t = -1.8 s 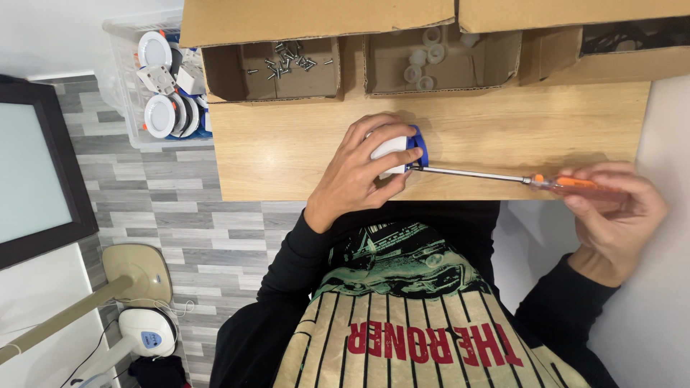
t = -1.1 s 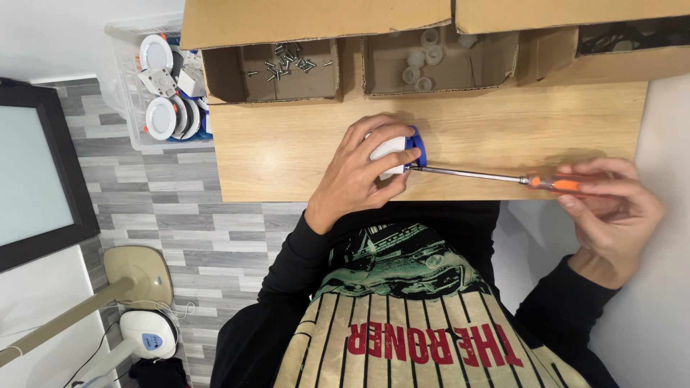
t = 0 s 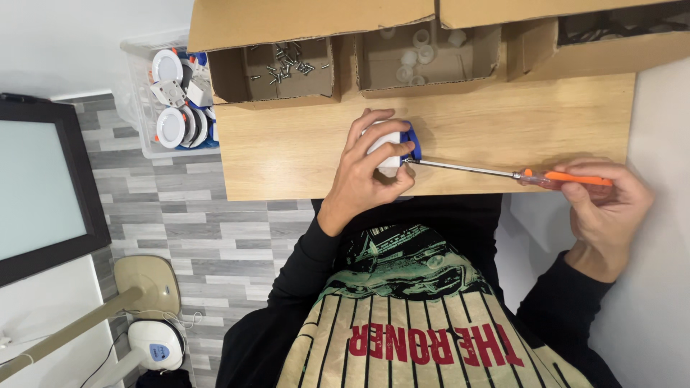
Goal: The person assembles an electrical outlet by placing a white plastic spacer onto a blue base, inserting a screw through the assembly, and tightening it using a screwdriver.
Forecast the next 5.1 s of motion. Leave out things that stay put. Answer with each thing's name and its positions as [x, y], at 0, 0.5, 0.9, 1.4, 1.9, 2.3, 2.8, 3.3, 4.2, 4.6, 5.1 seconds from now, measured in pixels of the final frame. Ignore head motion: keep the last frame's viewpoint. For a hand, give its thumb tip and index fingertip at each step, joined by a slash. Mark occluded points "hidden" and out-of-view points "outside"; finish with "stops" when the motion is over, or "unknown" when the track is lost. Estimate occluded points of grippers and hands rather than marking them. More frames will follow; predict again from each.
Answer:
orange-handled screwdriver: [517, 176] [511, 195] [520, 210] [541, 183] [509, 167] [502, 167] [501, 159] [502, 155] [521, 212] [521, 212] [478, 137]
blue and black lidded socket: [411, 142] [410, 154] [406, 156] [404, 152] [405, 164] [408, 163] [412, 158] [404, 163] [461, 215] [288, 365] hidden
white plastic socket housing: [385, 149] [386, 155] [387, 157] [388, 168] [379, 170] [389, 161] [391, 159] [395, 167] [398, 152] stops
small metal screw: [408, 161] [410, 163] [412, 165] [414, 167] [308, 93] hidden hidden hidden hidden hidden hidden
thin black gasket: hidden hidden hidden hidden hidden hidden hidden hidden [477, 203] [640, 86] hidden
left hand: [404, 161]/[411, 150] [404, 170]/[410, 159] [403, 167]/[400, 169] [415, 168]/[410, 169] [299, 80]/[277, 106] [427, 194]/[409, 130] [422, 180]/[431, 134] [419, 192]/[424, 143] [465, 257]/[483, 214] [325, 365]/[192, 328] unknown
right hand: [566, 183]/[575, 171] [549, 196]/[563, 195] [562, 209]/[574, 214] [587, 178]/[595, 185] [544, 155]/[551, 154] [520, 163]/[528, 155] [516, 160]/[525, 155] [517, 159]/[534, 148] [493, 177]/[492, 179] outside [474, 129]/[483, 113]

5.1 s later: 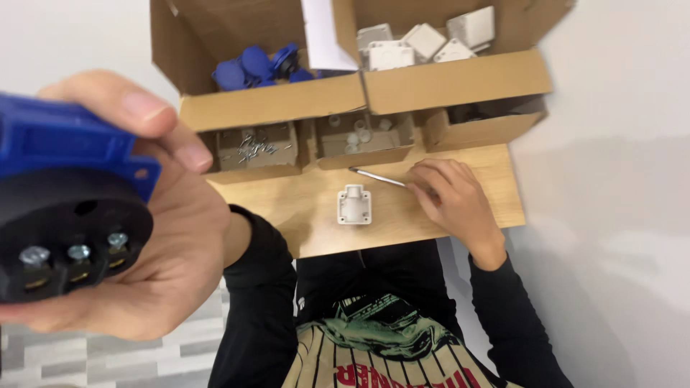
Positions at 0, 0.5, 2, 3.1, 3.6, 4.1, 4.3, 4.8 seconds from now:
orange-handled screwdriver: [413, 188] [410, 184] [368, 82] [349, 85] [345, 91] [368, 109] [365, 106] [377, 97]
blue and black lidded socket: [67, 194] outside [172, 88] [196, 73] [187, 79] [193, 100] [197, 99] [212, 77]
left hand: [175, 208]/[121, 90] [69, 185]/outside [174, 48]/[199, 37] [154, 9]/[206, 32] [160, 22]/[209, 39] [125, 47]/[184, 60] [130, 47]/[189, 59] [158, 21]/[218, 40]
right hand: [410, 186]/[414, 173] [418, 189]/[410, 182] [382, 70]/[359, 83] [382, 73]/[321, 74] [348, 102]/[319, 82] [393, 87]/[329, 107] [384, 85]/[327, 103] [377, 93]/[315, 95]

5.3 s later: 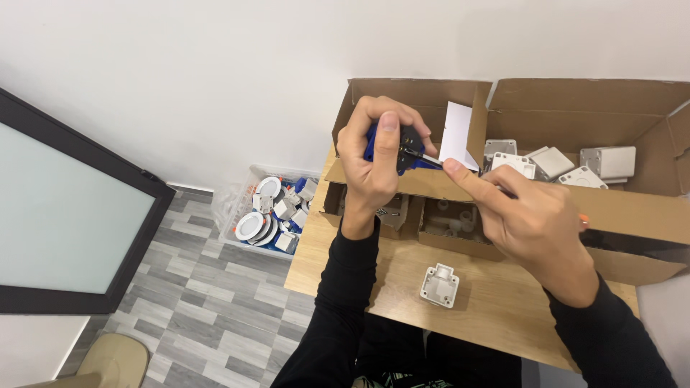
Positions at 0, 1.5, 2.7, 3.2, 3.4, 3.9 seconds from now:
orange-handled screwdriver: [487, 184] [483, 183] [585, 150] [577, 149] [576, 150] [550, 180]
blue and black lidded socket: [399, 147] [405, 131] [420, 94] [431, 114] [435, 108] [492, 142]
left hand: [393, 117]/[409, 127] [389, 99]/[410, 114] [415, 116]/[411, 62] [427, 146]/[420, 94] [418, 128]/[440, 61] [473, 117]/[521, 91]
right hand: [495, 174]/[451, 164] [469, 176]/[448, 159] [582, 145]/[577, 131] [577, 145]/[571, 132] [573, 147]/[569, 134] [481, 191]/[528, 128]

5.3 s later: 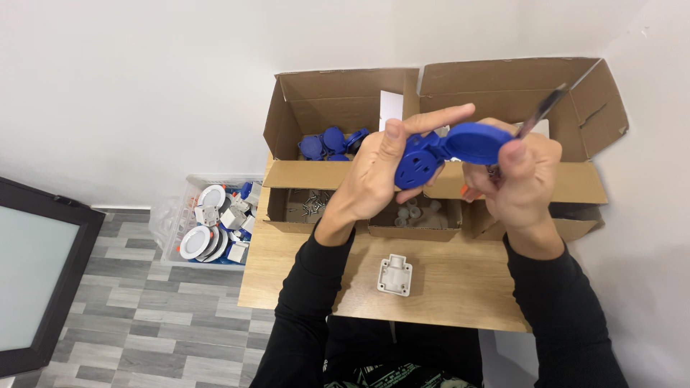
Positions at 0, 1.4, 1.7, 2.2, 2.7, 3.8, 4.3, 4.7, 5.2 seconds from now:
orange-handled screwdriver: [511, 147] [505, 181] [508, 182] [514, 184] [510, 177] [519, 157] [519, 140] [513, 146] [475, 168]
blue and black lidded socket: [425, 160] [427, 147] [435, 157] [437, 151] [443, 149] [448, 139] [450, 135] [445, 125] [376, 110]
left hand: [398, 123]/[470, 109] [444, 173]/[440, 90] [451, 167]/[446, 117] [449, 175]/[447, 118] [443, 163]/[445, 116] [452, 178]/[430, 88] [452, 164]/[447, 105] [457, 163]/[447, 95] [385, 131]/[366, 65]
right hand: [514, 144]/[461, 144] [468, 173]/[484, 111] [462, 164]/[475, 123] [471, 153]/[472, 151] [467, 160]/[480, 118] [480, 138]/[484, 115] [492, 137]/[492, 88] [465, 138]/[475, 106] [424, 176]/[429, 137]

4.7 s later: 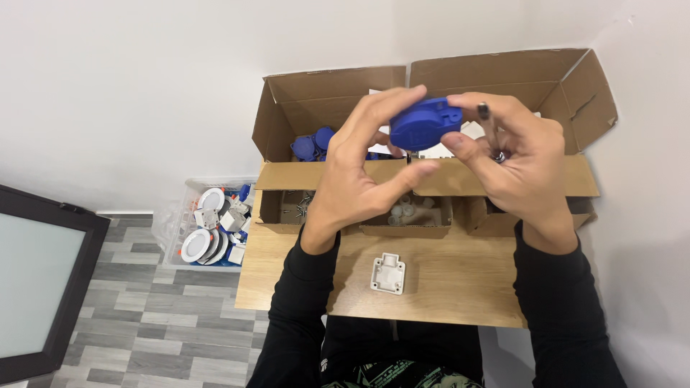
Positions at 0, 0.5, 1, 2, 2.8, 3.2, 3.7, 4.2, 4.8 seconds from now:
orange-handled screwdriver: [495, 142] [458, 166] [412, 263] [497, 152] [529, 130] [518, 131] [511, 135] [512, 134] [515, 132]
blue and black lidded socket: [424, 124] [357, 111] [326, 119] [348, 139] stops
white plastic socket housing: [388, 274] [388, 274] [385, 279] [443, 139] [446, 129] [438, 127] [435, 123] [421, 126] [453, 118]
left hand: [435, 162]/[422, 93] [367, 132]/[342, 66] [338, 130]/[316, 110] [433, 159]/[433, 99] [453, 172]/[440, 95] [440, 156]/[413, 104] [433, 154]/[412, 95] [417, 162]/[420, 95] [448, 147]/[450, 116]
right hand: [448, 136]/[456, 103] [408, 175]/[410, 136] [391, 311]/[374, 262] [446, 165]/[456, 111] [484, 146]/[480, 81] [471, 149]/[467, 93] [474, 140]/[465, 86] [471, 134]/[474, 80] [482, 147]/[473, 78]

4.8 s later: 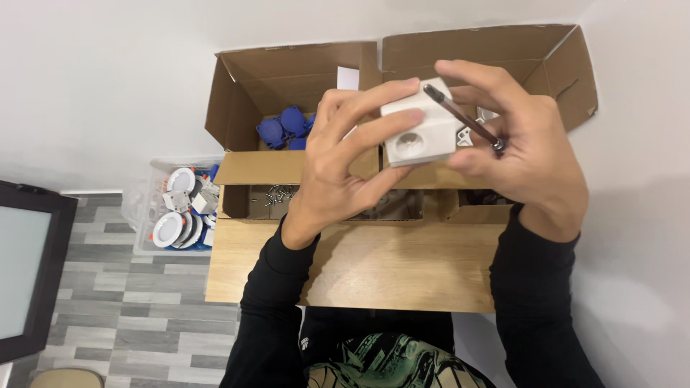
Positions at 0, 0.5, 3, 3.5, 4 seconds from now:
left hand: [415, 149]/[415, 118] [414, 144]/[400, 66] unknown
right hand: [449, 156]/[444, 68] [418, 155]/[438, 89] unknown

